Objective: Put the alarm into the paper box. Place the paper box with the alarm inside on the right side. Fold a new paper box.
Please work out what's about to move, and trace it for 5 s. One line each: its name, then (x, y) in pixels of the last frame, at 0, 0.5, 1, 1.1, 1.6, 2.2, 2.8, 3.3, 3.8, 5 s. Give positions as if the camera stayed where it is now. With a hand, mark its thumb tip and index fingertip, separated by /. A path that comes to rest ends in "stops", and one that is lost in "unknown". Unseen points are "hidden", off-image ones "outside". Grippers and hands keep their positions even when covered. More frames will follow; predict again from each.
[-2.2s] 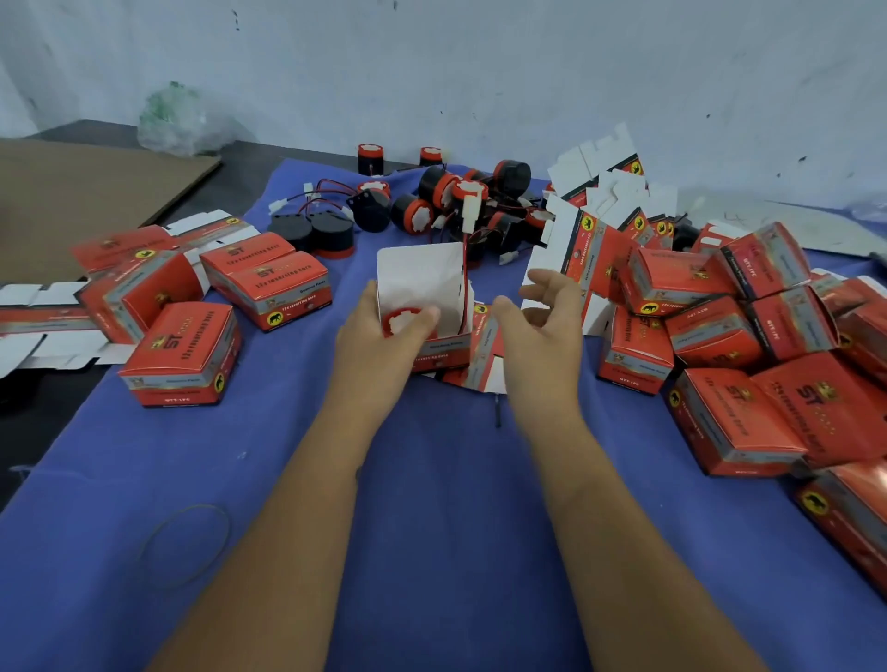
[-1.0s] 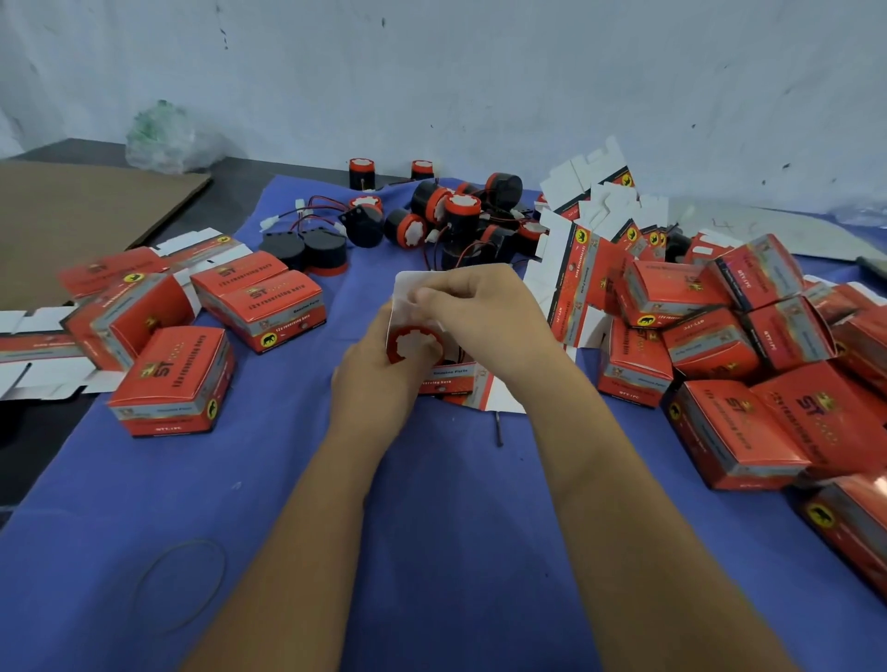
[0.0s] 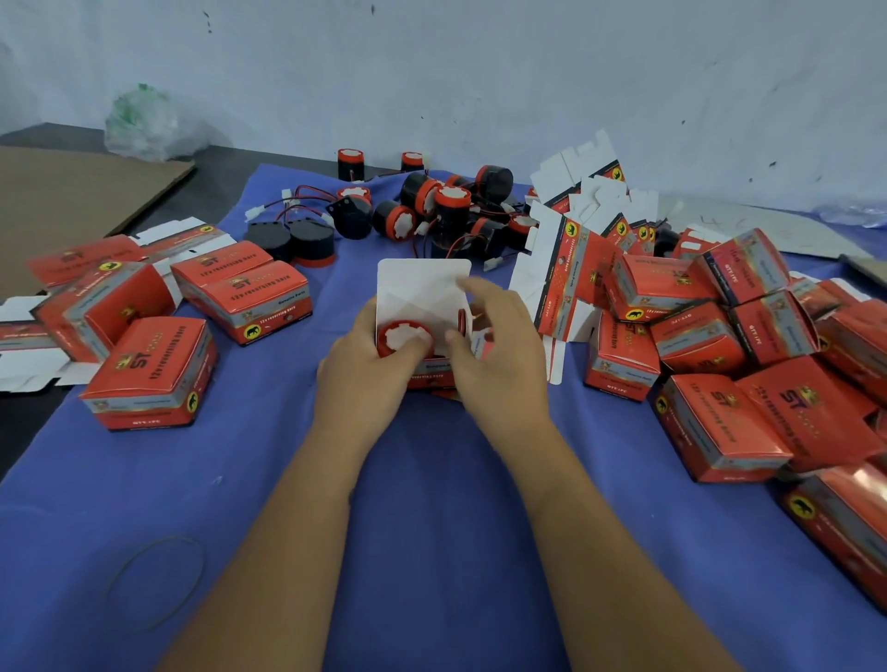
red paper box: (424, 337) (418, 343) (421, 353) (420, 353) (422, 356) (427, 348) (428, 340) (594, 224) (673, 236) (673, 236)
red paper box: (469, 378) (469, 378) (469, 378) (469, 378) (469, 378) (469, 378) (469, 378) (469, 378) (463, 343) (377, 308)
left hand: (423, 331)/(410, 297) (378, 311)/(407, 307) (383, 322)/(403, 300) (400, 331)/(408, 304) (410, 350)/(421, 311) (416, 353)/(418, 331) (428, 353)/(429, 350) (410, 349)/(429, 328) (424, 362)/(393, 324) (337, 282)/(321, 287)
right hand: (451, 332)/(452, 293) (436, 330)/(418, 322) (467, 351)/(428, 323) (445, 352)/(425, 322) (440, 345)/(429, 318) (446, 340)/(445, 338) (441, 357)/(451, 357) (592, 263)/(600, 223) (511, 314)/(487, 309) (411, 328)/(411, 311)

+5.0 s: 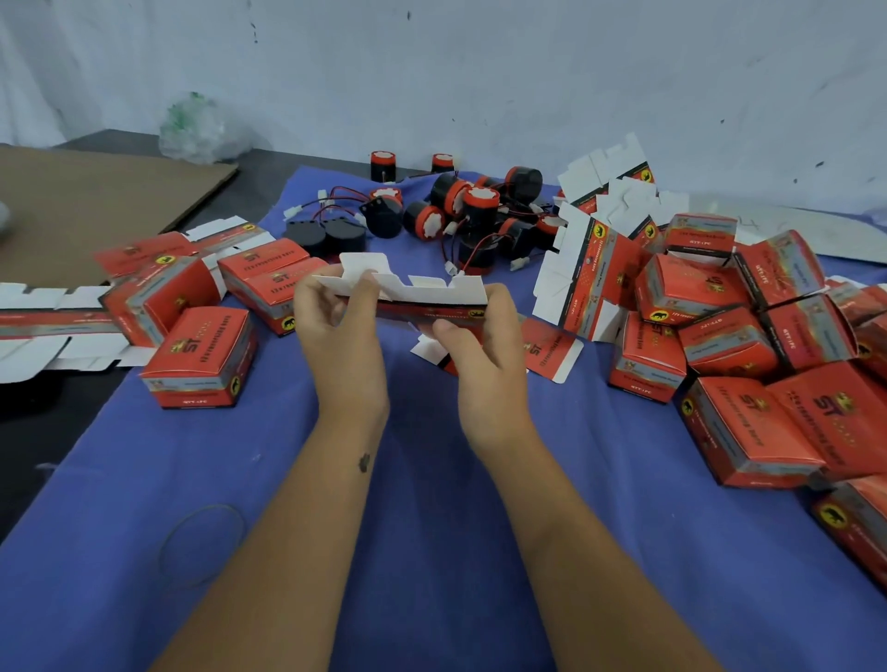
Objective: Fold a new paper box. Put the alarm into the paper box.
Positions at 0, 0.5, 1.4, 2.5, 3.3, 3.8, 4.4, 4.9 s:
red paper box: (409, 298) (423, 296) (448, 315) (462, 325) (474, 350) (459, 329) (389, 284) (363, 179)
left hand: (369, 277)/(355, 281) (372, 259)/(361, 213) (387, 274)/(427, 254) (430, 301)/(438, 272) (457, 334)/(460, 282) (444, 319)/(450, 274) (419, 302)/(370, 287) (391, 207)/(369, 207)
right hand: (438, 321)/(438, 305) (438, 329)/(486, 261) (438, 323)/(470, 272) (505, 284)/(463, 273) (479, 348)/(470, 304) (462, 311)/(480, 291) (478, 313)/(475, 291) (497, 206)/(531, 197)

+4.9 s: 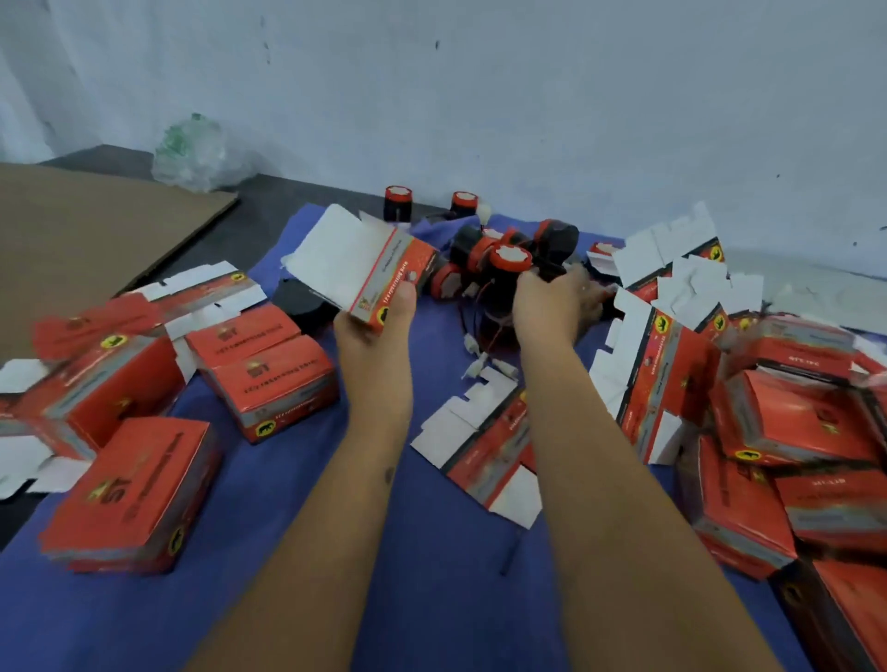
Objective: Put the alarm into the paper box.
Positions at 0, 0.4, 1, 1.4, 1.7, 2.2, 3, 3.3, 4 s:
red paper box: (371, 270) (380, 284) (353, 341) (425, 380) (436, 398) (489, 418) (508, 459) (507, 469) (485, 477)
black and red alarm: (507, 269) (460, 283) (494, 436) (592, 492) (520, 529) (527, 525) (520, 516) (503, 492) (456, 493)
left hand: (405, 285)/(378, 279) (400, 292)/(379, 293) (395, 363)/(339, 351) (464, 445)/(447, 390) (474, 440)/(453, 406) (523, 473)/(473, 440) (505, 538)/(483, 452) (497, 530)/(472, 455) (468, 463)/(466, 424)
right hand: (533, 276)/(572, 265) (454, 266)/(463, 274) (455, 461)/(501, 381) (539, 508)/(606, 459) (512, 509)/(538, 469) (471, 523)/(521, 466) (487, 527)/(539, 433) (493, 511)/(532, 436) (606, 467)/(756, 423)

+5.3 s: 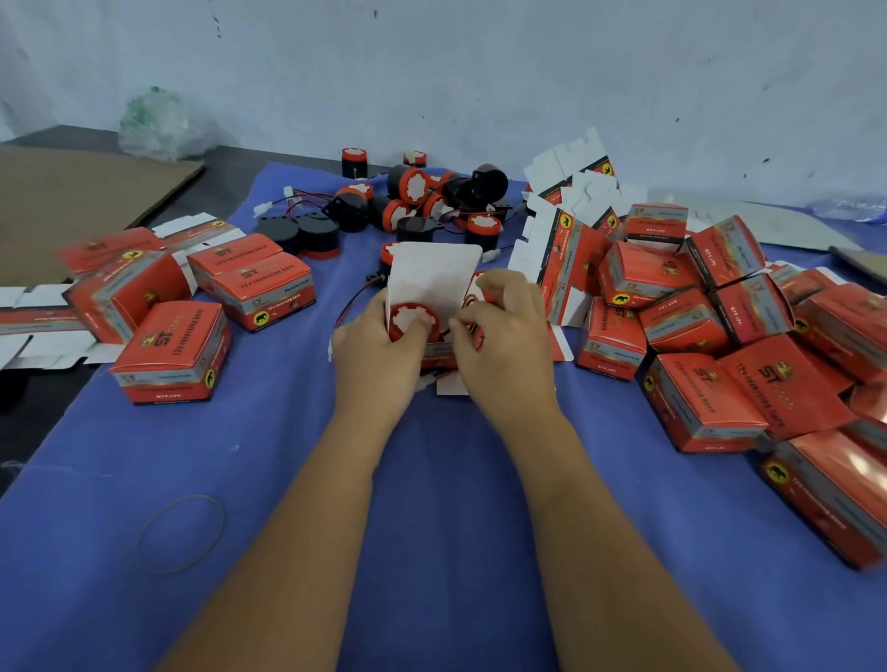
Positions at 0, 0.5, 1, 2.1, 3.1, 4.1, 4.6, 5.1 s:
red paper box: (432, 319) (424, 322) (427, 338) (435, 343) (439, 343) (440, 333) stops
left hand: (417, 310)/(416, 292) (395, 304)/(414, 292) (381, 315)/(411, 299) (420, 321)/(421, 303) (431, 342)/(430, 310) (421, 332)/(414, 300) (410, 322)/(417, 299) (432, 338)/(424, 333)
right hand: (464, 320)/(463, 319) (449, 312)/(437, 292) (456, 323)/(433, 307) (456, 329)/(449, 311) (462, 331)/(456, 316) (470, 333)/(462, 327) (461, 341)/(460, 326) (473, 343)/(458, 322)

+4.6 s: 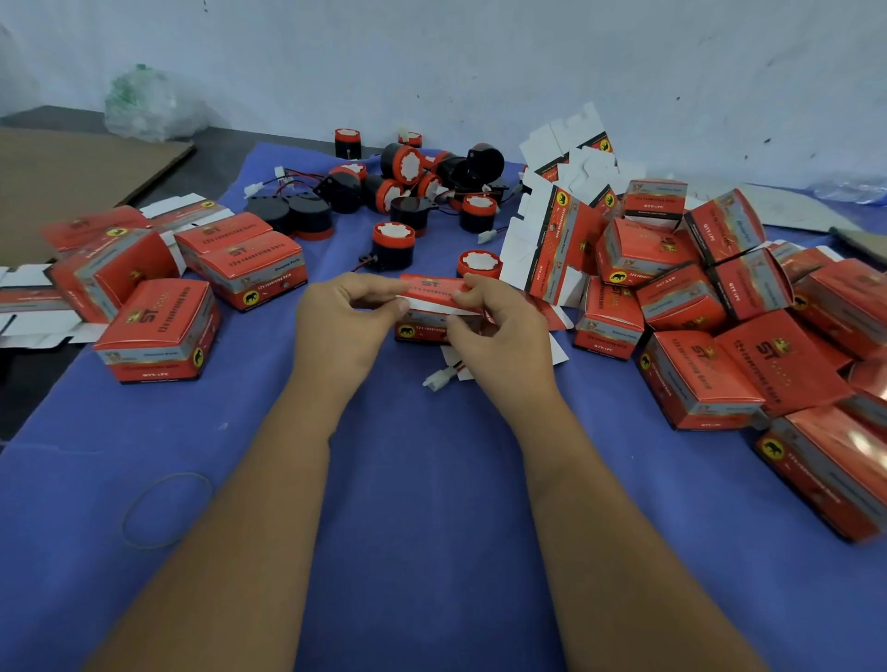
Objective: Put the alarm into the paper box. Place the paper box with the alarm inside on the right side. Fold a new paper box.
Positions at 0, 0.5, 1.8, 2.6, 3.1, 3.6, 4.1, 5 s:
red paper box: (434, 309) (437, 313) hidden (711, 215) stops
red paper box: (464, 360) (464, 360) (464, 360) (454, 319) (460, 285) (465, 274) (403, 271) (481, 266)
left hand: (402, 300)/(409, 275) (425, 317)/(416, 310) (489, 336)/(487, 288) (422, 327)/(414, 328) (312, 309)/(296, 274) (419, 257)/(403, 214) (370, 230)/(349, 198) (473, 298)/(451, 244)

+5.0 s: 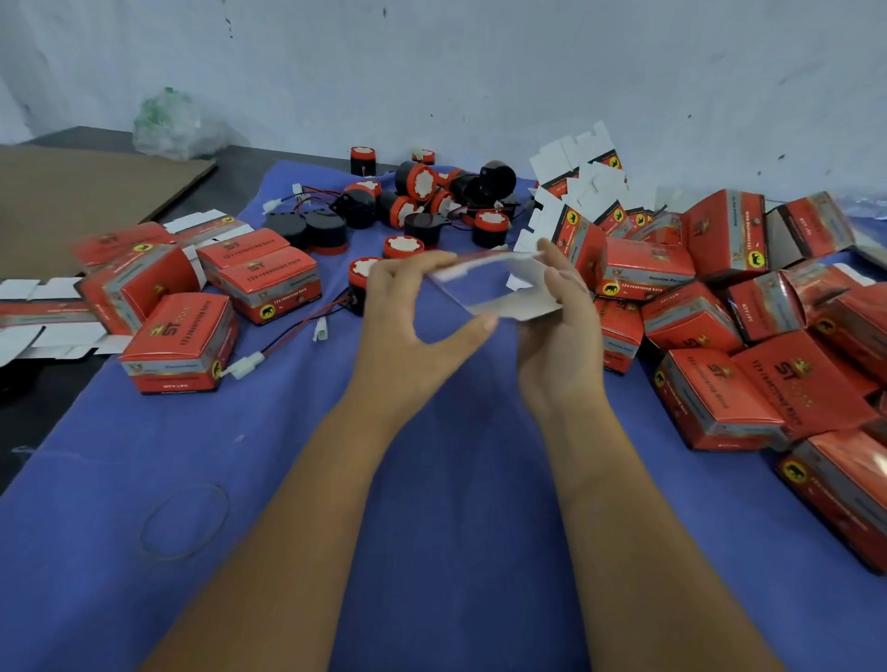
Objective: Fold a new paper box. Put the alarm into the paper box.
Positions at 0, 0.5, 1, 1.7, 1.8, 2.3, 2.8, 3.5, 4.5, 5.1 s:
red paper box: (496, 284) (432, 334) (407, 301) (473, 302) (475, 290) (446, 300) (452, 302) (444, 318) (407, 245) (329, 236)
left hand: (487, 315)/(466, 262) (414, 266)/(416, 257) (371, 266)/(362, 245) (427, 262)/(429, 226) (450, 286)/(432, 225) (417, 301)/(425, 269) (431, 298)/(437, 264) (417, 294)/(443, 286) (400, 264)/(401, 257) (349, 254)/(316, 247)
right hand: (544, 278)/(535, 247) (426, 319)/(419, 261) (493, 326)/(498, 245) (483, 274)/(505, 241) (493, 269)/(492, 258) (462, 305)/(459, 286) (469, 291)/(463, 270) (468, 302)/(440, 273) (467, 281)/(489, 229) (379, 296)/(371, 267)

